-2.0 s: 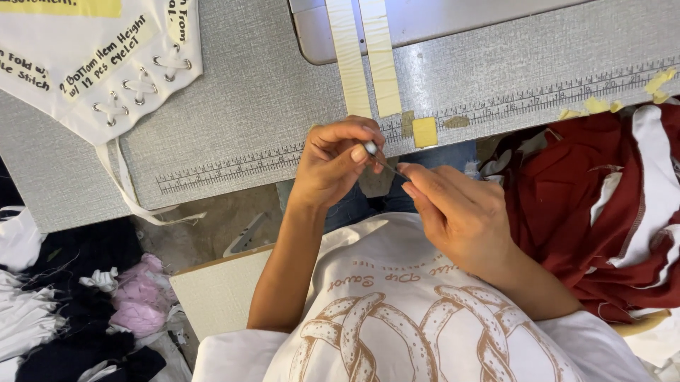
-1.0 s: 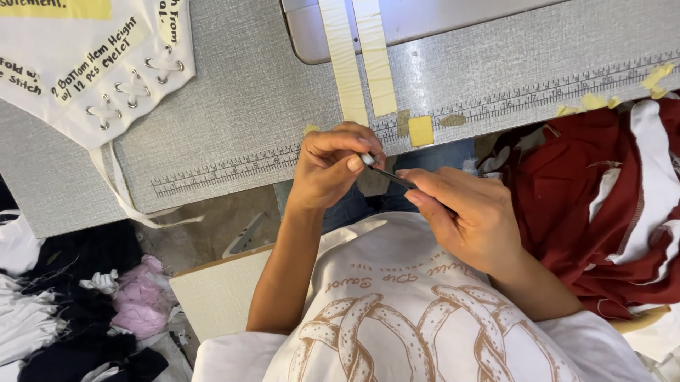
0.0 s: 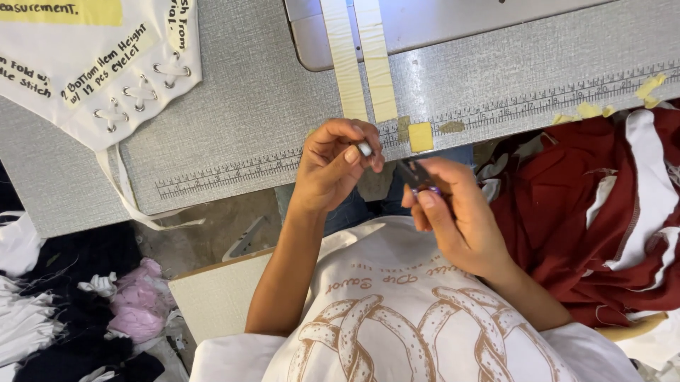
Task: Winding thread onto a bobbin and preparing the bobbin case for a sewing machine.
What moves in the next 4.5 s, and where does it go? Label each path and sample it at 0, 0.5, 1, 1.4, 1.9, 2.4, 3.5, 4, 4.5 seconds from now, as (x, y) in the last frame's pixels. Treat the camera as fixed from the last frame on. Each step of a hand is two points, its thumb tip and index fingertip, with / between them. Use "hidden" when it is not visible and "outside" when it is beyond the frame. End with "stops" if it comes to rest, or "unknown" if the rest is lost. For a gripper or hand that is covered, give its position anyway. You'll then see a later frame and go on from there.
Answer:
dark metal bobbin with white thread: (364, 149) (367, 158) (366, 158) (364, 166) (372, 163) (358, 170) (377, 166) stops
purple-handled thread snips: (421, 183) (394, 182) hidden hidden hidden (402, 192) (423, 184) (418, 192) (419, 191)
left hand: (358, 152)/(363, 135) (365, 164)/(368, 140) (369, 166)/(364, 147) (362, 168)/(363, 149) (373, 169)/(373, 150) (361, 176)/(356, 158) (376, 170)/(381, 155) (371, 170)/(385, 161) (374, 170)/(386, 161)
right hand: (428, 191)/(418, 167) (415, 191)/(388, 164) (419, 184)/(386, 168) (420, 187)/(385, 171) (425, 185)/(386, 174) (410, 191)/(393, 167) (438, 188)/(414, 169) (435, 192)/(406, 178) (435, 192)/(407, 176)

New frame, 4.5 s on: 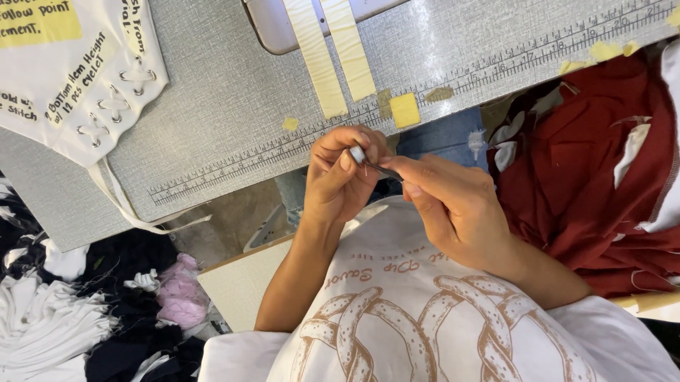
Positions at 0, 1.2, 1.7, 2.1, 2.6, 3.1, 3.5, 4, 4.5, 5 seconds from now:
dark metal bobbin with white thread: (357, 154) (371, 181) (362, 168) (364, 167) (366, 179) (374, 190) (382, 198) (364, 190) (376, 198) (386, 203)
purple-handled thread snips: (396, 176) (399, 203) (401, 206) (412, 210) (393, 203) (396, 209) (410, 222) (398, 212) (414, 223) (412, 224)
left hand: (353, 157)/(366, 144) (371, 191)/(382, 176) (354, 166)/(378, 173) (358, 175)/(370, 174) (362, 176)/(377, 184) (372, 191)/(392, 190) (377, 201)/(396, 197) (351, 198)/(377, 199) (371, 201)/(391, 199) (384, 205)/(400, 205)
right hand: (414, 176)/(382, 162) (391, 209)/(378, 221) (390, 191)/(377, 213) (404, 193)/(375, 210) (396, 204)/(365, 221) (402, 213)/(377, 231) (405, 227)/(377, 235) (404, 217)/(381, 239) (415, 228)/(373, 232) (421, 226)/(377, 244)

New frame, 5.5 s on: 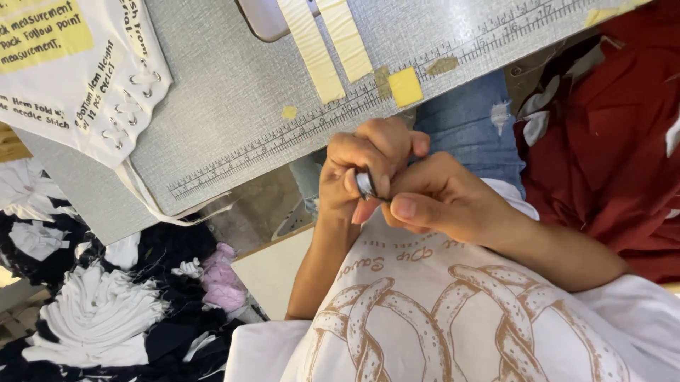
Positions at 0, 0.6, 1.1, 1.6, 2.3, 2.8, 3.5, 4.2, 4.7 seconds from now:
dark metal bobbin with white thread: (364, 185) (366, 182) (364, 170) (360, 168) (367, 176) (377, 177) (373, 157) (362, 115) (370, 136)
purple-handled thread snips: (390, 201) (386, 192) (382, 185) (399, 194) (403, 196) (404, 197) (460, 166) (447, 108) (402, 136)
left hand: (351, 192)/(387, 196) (367, 190)/(393, 184) (355, 172)/(384, 173) (347, 173)/(377, 174) (355, 177)/(385, 179) (374, 175)/(395, 181) (362, 156)/(395, 152) (357, 121)/(359, 101) (368, 141)/(364, 123)
right hand: (391, 207)/(426, 233) (381, 199)/(381, 224) (382, 186)/(383, 218) (405, 174)/(404, 225) (416, 193)/(367, 205) (411, 194)/(376, 221) (413, 181)/(401, 152) (408, 132)/(392, 109) (385, 144)/(374, 134)

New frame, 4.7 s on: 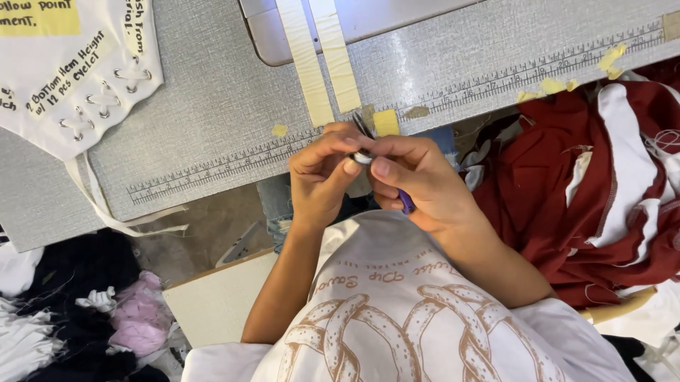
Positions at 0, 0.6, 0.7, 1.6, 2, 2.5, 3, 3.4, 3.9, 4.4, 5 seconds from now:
dark metal bobbin with white thread: (362, 157) (374, 182) (374, 175) (355, 151) (361, 162) (346, 151) (329, 38) outside outside outside outside
purple-handled thread snips: (386, 162) (397, 166) (394, 162) (434, 145) (405, 131) (436, 127) (423, 51) outside (425, 13) stops
left hand: (361, 161)/(358, 145) (372, 190)/(370, 174) (375, 183)/(374, 166) (358, 159)/(343, 143) (356, 154)/(362, 158) (355, 160)/(339, 152) (323, 47)/(307, 29) outside outside outside outside
right hand: (374, 166)/(363, 157) (377, 185)/(377, 174) (375, 179)/(374, 172) (394, 173)/(388, 161) (372, 157)/(374, 144) (408, 138)/(405, 153) (394, 62)/(383, 47) (391, 19)/outside outside outside (344, 183)/(348, 195)

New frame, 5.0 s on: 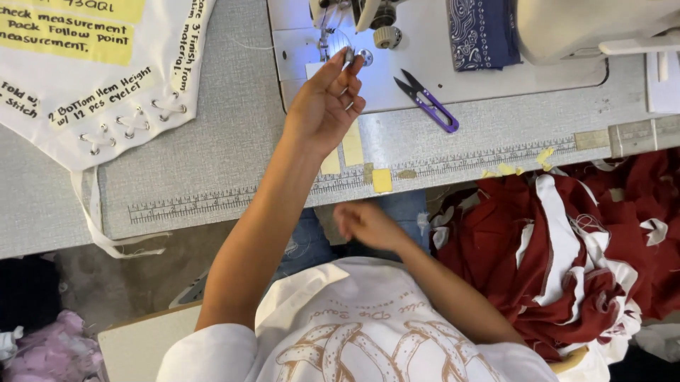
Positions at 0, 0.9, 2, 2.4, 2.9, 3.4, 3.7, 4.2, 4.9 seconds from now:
dark metal bobbin with white thread: (347, 57) (376, 110) (354, 38) (352, 74) (364, 98) (366, 94) (356, 90) (366, 96) (337, 189)
left hand: (340, 56)/(346, 54) (370, 107)/(354, 76) (344, 38)/(327, 41) (345, 82)/(350, 55) (362, 106)/(364, 91) (368, 108)/(360, 76) (357, 99)/(357, 91) (366, 105)/(366, 92) (329, 52)/(336, 43)
right hand: (335, 223)/(336, 235) (383, 103)/(384, 103) unknown

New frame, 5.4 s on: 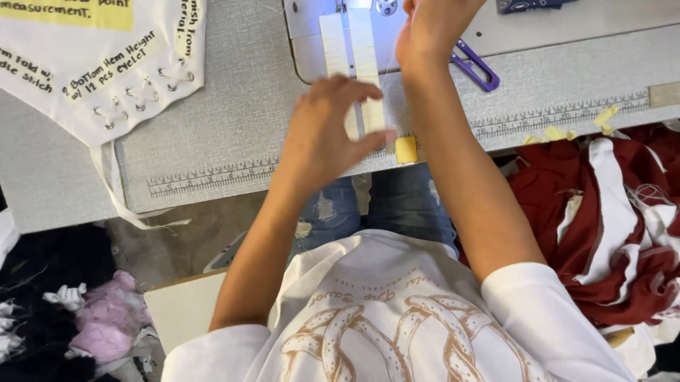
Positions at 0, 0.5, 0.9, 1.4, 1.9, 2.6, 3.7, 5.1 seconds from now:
dark metal bobbin with white thread: (367, 144) (377, 128) (341, 92) (350, 129) (361, 171) (370, 167) (389, 173) outside
left hand: (381, 110)/(378, 91) (385, 140)/(384, 123) (348, 110)/(340, 85) (351, 144)/(342, 107) (369, 185)/(356, 155) (376, 182)/(361, 159) (370, 182)/(388, 185) outside/(360, 4)
right hand: outside outside (667, 90)/(651, 97) (437, 192)/(436, 200) (387, 174)/(375, 157) (410, 183)/(399, 177) (408, 168)/(406, 177) (384, 12)/(382, 23)

